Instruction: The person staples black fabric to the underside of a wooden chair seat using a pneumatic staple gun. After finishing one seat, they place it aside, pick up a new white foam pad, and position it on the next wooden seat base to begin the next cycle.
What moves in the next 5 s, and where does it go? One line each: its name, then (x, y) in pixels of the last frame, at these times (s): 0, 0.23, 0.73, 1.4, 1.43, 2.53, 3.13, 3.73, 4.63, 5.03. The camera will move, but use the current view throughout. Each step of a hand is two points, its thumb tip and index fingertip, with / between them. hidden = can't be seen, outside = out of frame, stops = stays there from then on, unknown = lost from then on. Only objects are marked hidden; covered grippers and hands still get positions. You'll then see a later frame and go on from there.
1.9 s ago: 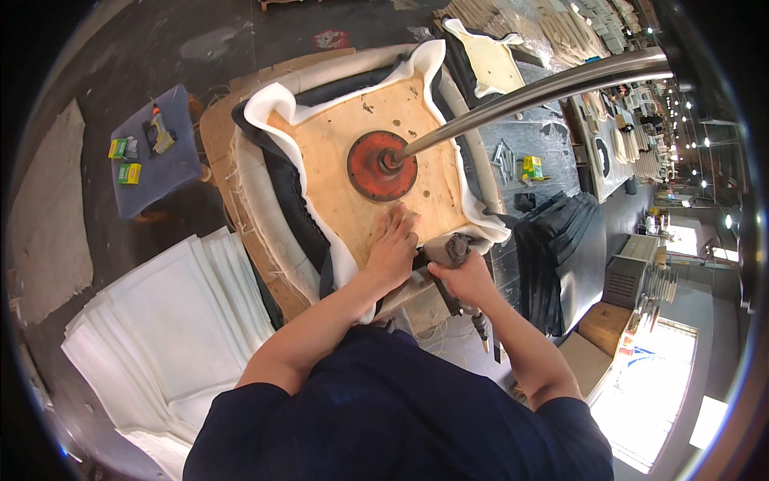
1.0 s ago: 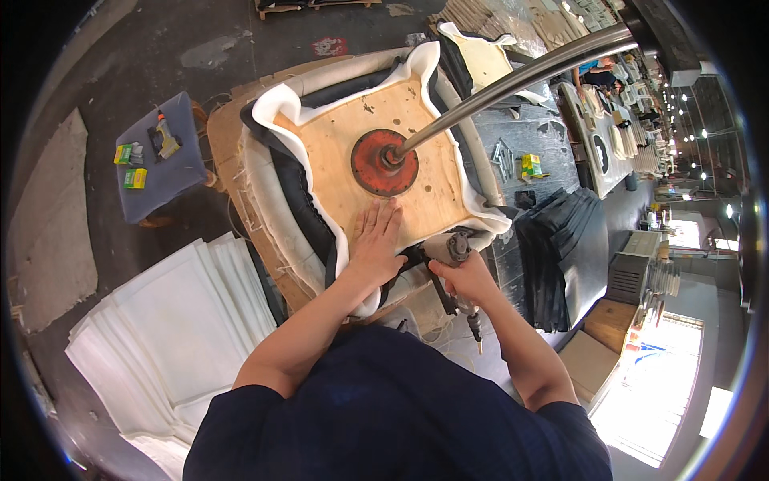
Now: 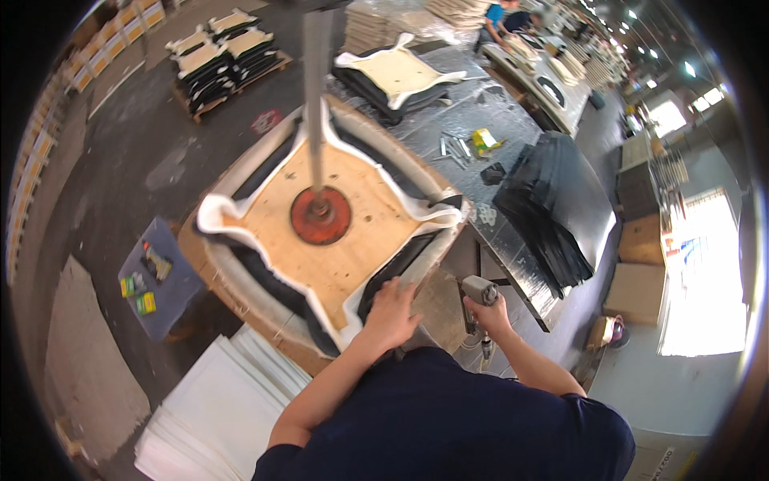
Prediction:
pneumatic staple gun: (479, 305) (493, 278) (481, 208) (480, 201) (481, 201) (479, 190) stops
black upholstered chair seat with plywood base: (324, 228) (331, 218) (321, 226) (317, 238) (317, 234) (326, 222) (332, 237) (336, 232) (461, 190) (408, 173)
left hand: (417, 315)/(409, 283) (405, 317)/(395, 281) (403, 307)/(387, 278) (409, 316)/(395, 288) (408, 315)/(394, 287) (403, 280)/(390, 270) (412, 274)/(398, 267) (408, 275)/(388, 259) (446, 245)/(423, 210) (434, 262)/(420, 224)
right hand: (462, 300)/(470, 293) (479, 272)/(484, 269) (473, 200)/(474, 199) (479, 185)/(484, 185) (476, 184)/(480, 185) (429, 181)/(432, 185) (429, 183)/(424, 177) (429, 200)/(420, 189) (553, 82)/(539, 73) (412, 123)/(410, 132)

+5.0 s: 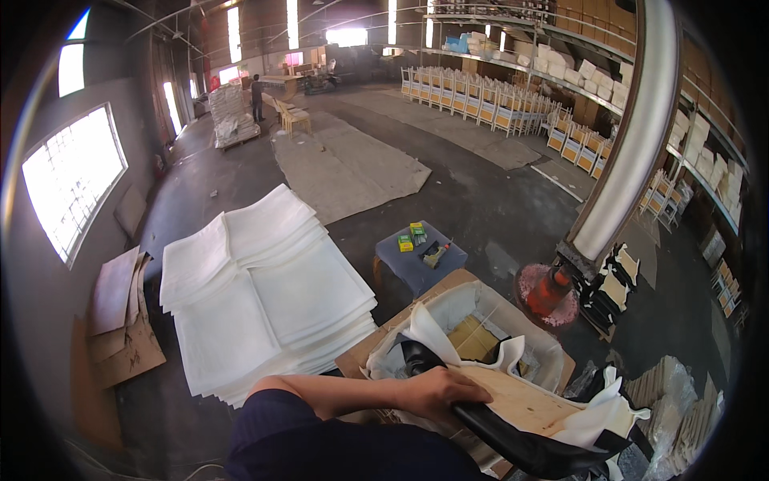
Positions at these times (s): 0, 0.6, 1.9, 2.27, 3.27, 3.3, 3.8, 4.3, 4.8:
black upholstered chair seat with plywood base: (523, 411) (629, 402) (514, 399) (513, 398) (513, 408) (516, 410) (525, 416) (515, 414) (516, 414)
left hand: (458, 420)/(490, 398) (577, 427)/(600, 373) (484, 363)/(480, 338) (529, 337)/(529, 327) (514, 326)/(492, 324) (514, 326)/(493, 323) (556, 374)/(561, 368) (582, 384)/(579, 378) (583, 373)/(578, 369)
right hand: (564, 419)/(556, 422) (656, 442)/(651, 422) (508, 439)/(535, 429) (509, 370)/(529, 358) (560, 418)/(575, 421) (555, 425)/(571, 429) (540, 447)/(549, 457) (547, 437)/(537, 455) (546, 447)/(532, 455)

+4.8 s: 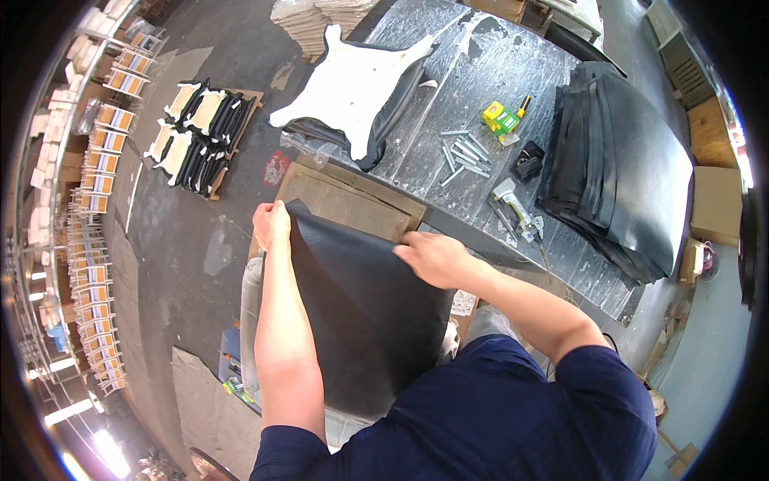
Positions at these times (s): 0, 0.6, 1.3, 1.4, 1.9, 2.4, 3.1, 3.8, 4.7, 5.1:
black upholstered chair seat with plywood base: (358, 307) (358, 307) (340, 312) (342, 318) (347, 333) (352, 314) (357, 312) (366, 316) (388, 251) (392, 107)
left hand: (277, 203)/(276, 208) (279, 203)/(278, 206) (319, 360)/(291, 364) (313, 365)/(288, 374) (330, 399)/(327, 394) (299, 392)/(300, 375) (325, 393)/(343, 374) (329, 394)/(344, 368) (328, 327)/(325, 310) (431, 307)/(375, 300)
right hand: (394, 251)/(410, 252) (416, 262)/(428, 255) (315, 233)/(341, 217) (317, 225)/(338, 216) (380, 240)/(384, 231) (414, 227)/(414, 210) (436, 211)/(444, 223) (476, 214)/(466, 216) (477, 240)/(461, 232) (455, 106)/(448, 107)

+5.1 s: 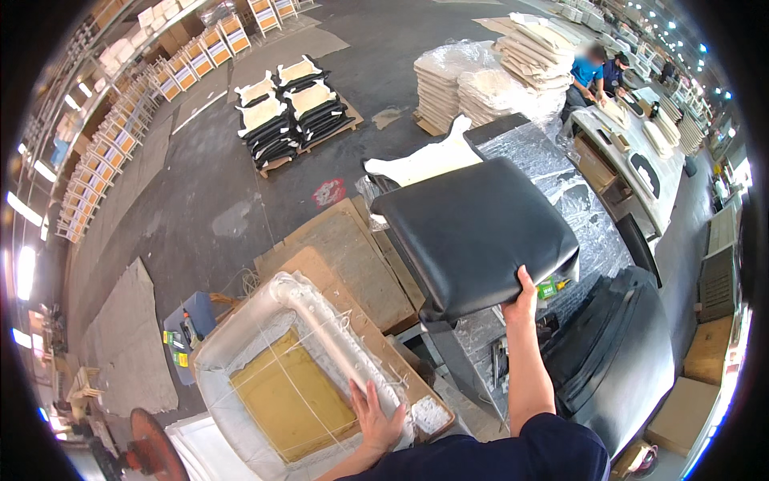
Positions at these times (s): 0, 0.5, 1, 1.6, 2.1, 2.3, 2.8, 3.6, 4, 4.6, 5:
black upholstered chair seat with plywood base: (476, 234) (446, 161) (441, 183) stops
black vinyl fabric sheet: (625, 358) (625, 358) (625, 358) (625, 358) (625, 358) (625, 358) (625, 358) (614, 364) (528, 371) (363, 414) (333, 415)
left hand: (405, 405)/(366, 376) (396, 413)/(359, 383) (397, 417)/(360, 387) (403, 413)/(368, 385) (422, 444)/(417, 419) (413, 463)/(410, 442) (374, 469)/(364, 447) (356, 461)/(332, 439) (342, 474)/(324, 456) outside/(281, 476) (219, 474)/(226, 466)
right hand: (522, 264)/(515, 258) (492, 185)/(486, 186) (477, 202)/(480, 210) (477, 244)/(478, 247) (490, 381)/(490, 379) (483, 425)/(483, 422) (529, 441)/(535, 435) (585, 408)/(590, 399) (545, 431)/(553, 434) outside (379, 480)/(378, 466)

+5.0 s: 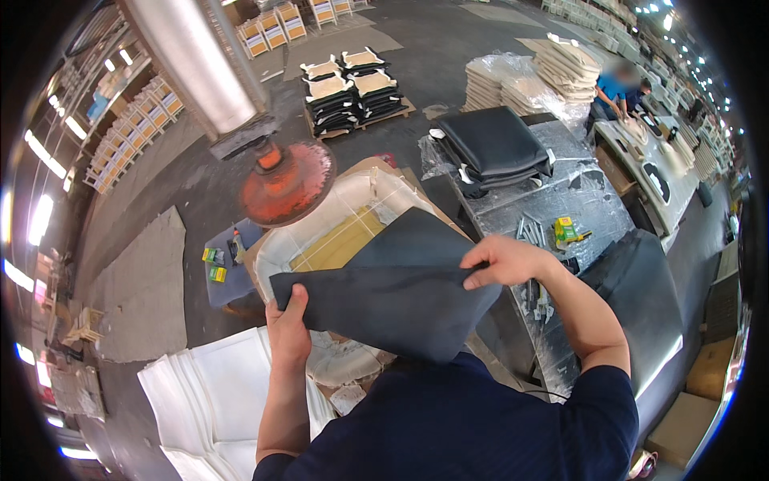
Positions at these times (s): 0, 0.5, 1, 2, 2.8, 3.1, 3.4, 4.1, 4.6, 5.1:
black vinyl fabric sheet: (396, 295) (356, 397) (365, 300) (371, 285) (374, 288) (372, 282) (369, 281) (365, 283) (362, 283) (355, 281)
left hand: (296, 286)/(306, 281) (149, 450)/(165, 435) (239, 278)/(250, 278) (269, 289)/(272, 294) (288, 360)/(290, 362) (297, 361)/(297, 363) (301, 368)/(302, 366) (304, 368)/(304, 366) (343, 364)/(321, 349) (383, 360)/(374, 339)
right hand: (470, 290)/(466, 280) (641, 270)/(637, 243) (409, 197)/(408, 189) (452, 214)/(458, 217) (480, 273)/(485, 268) (480, 263)/(482, 266) (478, 260)/(479, 266) (473, 259)/(476, 264) (446, 301)/(453, 287) (413, 342)/(411, 327)

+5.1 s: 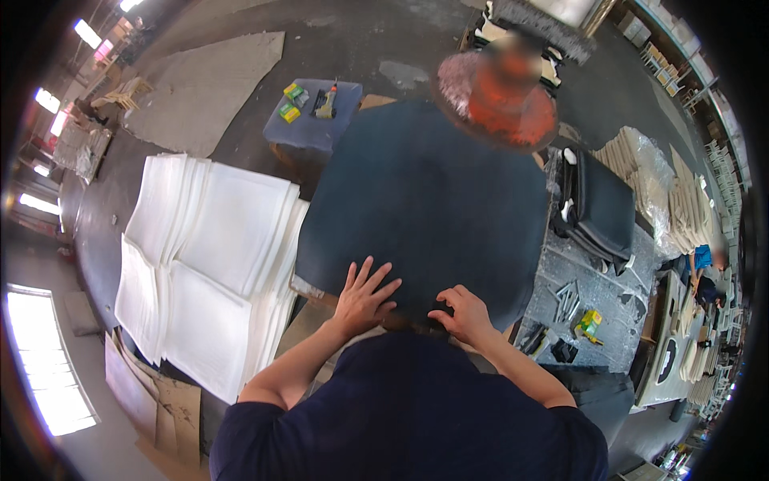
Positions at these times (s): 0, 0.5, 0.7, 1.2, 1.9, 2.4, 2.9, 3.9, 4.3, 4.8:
black vinyl fabric sheet: (427, 216) (413, 216) (406, 221) (404, 216) (393, 203) stops
white foam pad with plywood base: (207, 327) (207, 327) (207, 327) (207, 327) (207, 327) (152, 320) (149, 318) (127, 307) (114, 312) (111, 312)
left hand: (393, 304)/(401, 280) (399, 309)/(411, 287) (400, 310)/(412, 290) (407, 308)/(415, 285) (250, 319)/(246, 331) (223, 329)/(233, 330) (220, 332)/(228, 329) (196, 343)/(201, 336) (157, 348)/(158, 336) (105, 356)/(106, 340)
right hand: (432, 310)/(441, 296) (459, 148)/(464, 127) (455, 147)/(461, 124) (414, 255)/(417, 246) (418, 305)/(432, 297) (412, 293)/(432, 285) (403, 288)/(420, 279) (409, 304)/(422, 292) (423, 304)/(421, 292) (380, 291)/(382, 282)

